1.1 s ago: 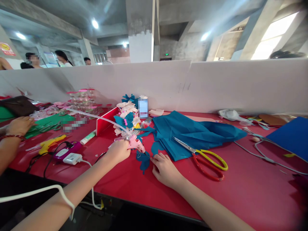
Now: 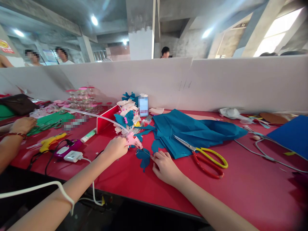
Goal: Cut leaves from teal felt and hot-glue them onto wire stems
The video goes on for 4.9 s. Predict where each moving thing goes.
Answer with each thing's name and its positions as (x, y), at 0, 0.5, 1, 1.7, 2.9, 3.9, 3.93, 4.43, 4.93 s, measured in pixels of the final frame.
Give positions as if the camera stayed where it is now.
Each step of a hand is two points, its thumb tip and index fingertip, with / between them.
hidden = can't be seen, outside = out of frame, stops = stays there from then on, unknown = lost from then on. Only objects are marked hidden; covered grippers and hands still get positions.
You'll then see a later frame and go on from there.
pink hot glue gun: (132, 140) (131, 139) (130, 138) (129, 138) (128, 138) (121, 136) (120, 135) (92, 134) (98, 135)
left hand: (126, 144)/(128, 144) (125, 144)/(125, 144) (123, 144)/(124, 145) (122, 143)/(122, 143) (122, 144)/(120, 143) (121, 142)/(115, 141) (120, 142)/(114, 141) (96, 137)/(93, 144) (100, 140)/(97, 141)
right hand: (155, 163)/(150, 159) (155, 164)/(150, 159) (155, 164)/(150, 159) (155, 164)/(150, 159) (156, 164)/(150, 159) (158, 158)/(153, 153) (158, 158)/(153, 153) (160, 152)/(156, 145) (161, 147)/(154, 146)

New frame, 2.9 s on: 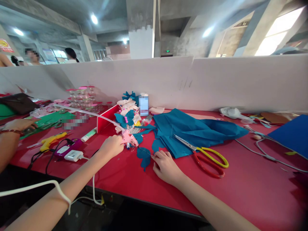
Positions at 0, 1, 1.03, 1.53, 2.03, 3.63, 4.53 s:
pink hot glue gun: (128, 137) (122, 135) (120, 134) (93, 133) (98, 134) stops
teal felt leaf: (156, 145) (156, 145) (156, 145) (156, 145) (155, 146) (151, 142) (148, 144)
left hand: (122, 144)/(120, 143) (121, 142)/(116, 140) (120, 141)/(115, 140) (97, 137)/(94, 143) (101, 139)/(97, 140) (116, 189)/(109, 172) (148, 148)/(145, 142)
right hand: (156, 163)/(151, 159) (159, 157)/(154, 152) (159, 157)/(154, 152) (160, 152)/(157, 144) (161, 146)/(154, 146) (154, 143)/(155, 146) (149, 147)/(149, 145)

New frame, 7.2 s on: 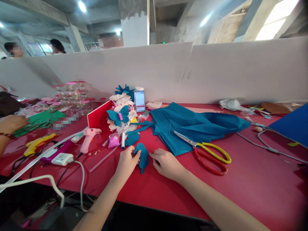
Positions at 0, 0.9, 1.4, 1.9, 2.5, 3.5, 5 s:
left hand: (142, 151)/(136, 155) (143, 157)/(138, 146) (142, 157)/(136, 144) (132, 153)/(132, 150) (131, 158)/(138, 152) (149, 176)/(150, 155) (142, 160)/(143, 146)

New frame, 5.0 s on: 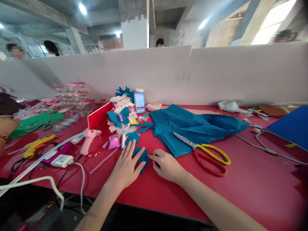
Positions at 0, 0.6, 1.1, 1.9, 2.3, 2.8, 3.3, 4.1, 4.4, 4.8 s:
thin wire stem: (170, 128) (170, 128) (170, 128) (170, 128) (170, 128) (158, 139) (142, 154) stops
left hand: (143, 162)/(143, 147) (142, 161)/(136, 144) (142, 161)/(137, 146) (143, 164)/(140, 146) (132, 155)/(134, 148) (125, 154)/(129, 149) (126, 154)/(130, 147) (129, 160)/(137, 151) (128, 161)/(135, 151) (130, 162)/(139, 157)
right hand: (154, 162)/(147, 156) (154, 161)/(147, 155) (155, 160)/(147, 154) (156, 157)/(150, 150) (173, 128)/(168, 128) (166, 119)/(163, 119) (150, 151)/(148, 153) (148, 153)/(146, 155) stops

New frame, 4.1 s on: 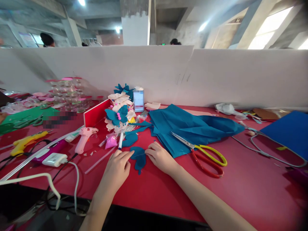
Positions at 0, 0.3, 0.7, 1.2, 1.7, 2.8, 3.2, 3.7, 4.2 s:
red and yellow scissors: (195, 149) (195, 149) (195, 149) (195, 149) (195, 149) (195, 148) (196, 147) (188, 159) (174, 179)
thin wire stem: (139, 155) (139, 155) (140, 155) (143, 155) (149, 154) stops
left hand: (126, 160)/(135, 151) (125, 161)/(133, 150) (128, 162)/(137, 156) stops
right hand: (146, 153)/(144, 154) (146, 153)/(144, 155) (146, 154)/(144, 155) (153, 151)/(149, 152) (204, 153)/(201, 149) (203, 158)/(202, 153) (203, 157)/(200, 152) unknown

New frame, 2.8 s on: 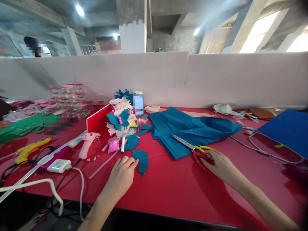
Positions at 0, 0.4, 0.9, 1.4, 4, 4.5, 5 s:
red and yellow scissors: (195, 150) (196, 149) (189, 160) (177, 180) hidden hidden (182, 168)
thin wire stem: (151, 157) (152, 156) (149, 158) (151, 157) (156, 134) (166, 134) (173, 135)
left hand: (131, 167)/(139, 162) (131, 167)/(139, 161) (131, 167)/(139, 161) (130, 168)/(139, 161) (146, 141)/(148, 142) (152, 141)/(154, 141) (158, 143)/(161, 143)

